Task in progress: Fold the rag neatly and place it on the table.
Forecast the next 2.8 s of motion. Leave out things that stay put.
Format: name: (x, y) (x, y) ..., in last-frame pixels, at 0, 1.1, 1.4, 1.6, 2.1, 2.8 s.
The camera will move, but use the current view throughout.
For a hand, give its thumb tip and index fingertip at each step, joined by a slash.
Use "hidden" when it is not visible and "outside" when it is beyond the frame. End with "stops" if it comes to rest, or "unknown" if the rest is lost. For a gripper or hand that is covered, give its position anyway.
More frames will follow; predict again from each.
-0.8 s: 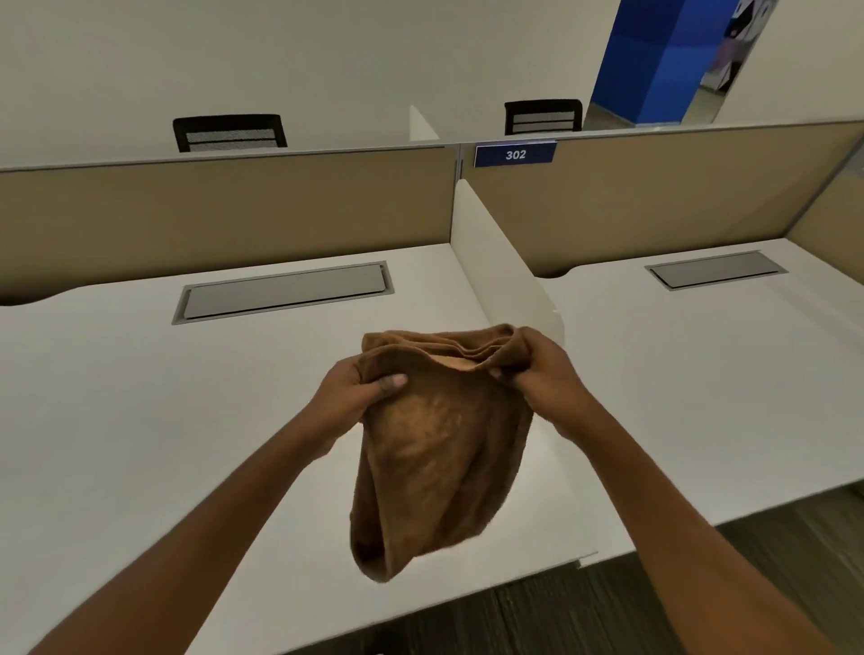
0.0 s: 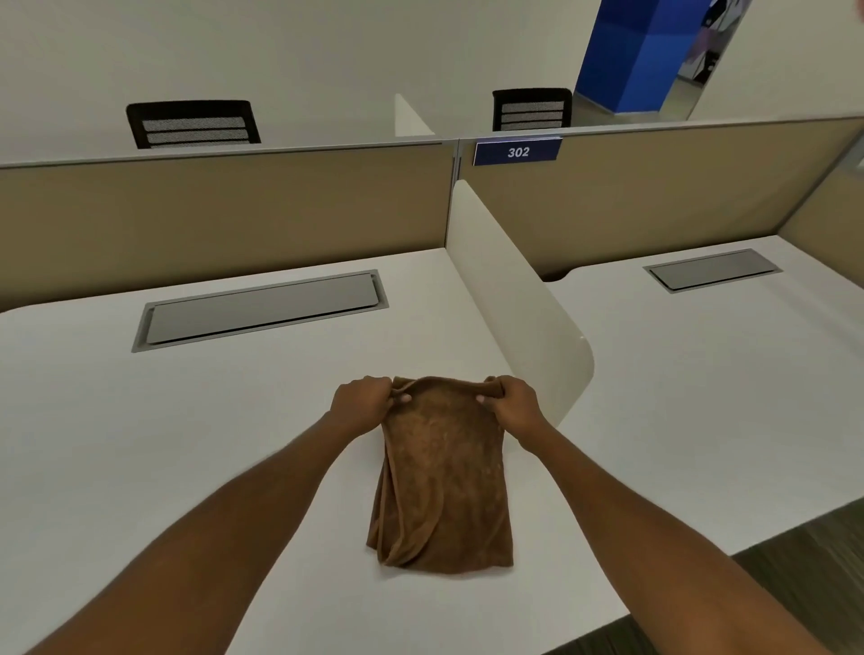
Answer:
brown rag: (441, 475) (442, 457) (445, 435) (451, 454) (443, 466) (468, 306)
left hand: (410, 390)/(394, 390) (417, 396)/(416, 386) (421, 400)/(416, 395) (430, 448)/(430, 440) (426, 443)/(412, 413) (424, 328)/(426, 312)
right hand: (479, 396)/(482, 395) (476, 379)/(473, 369) (491, 391)/(486, 382) (497, 452)/(489, 447) (469, 449)/(485, 407) (516, 320)/(505, 311)

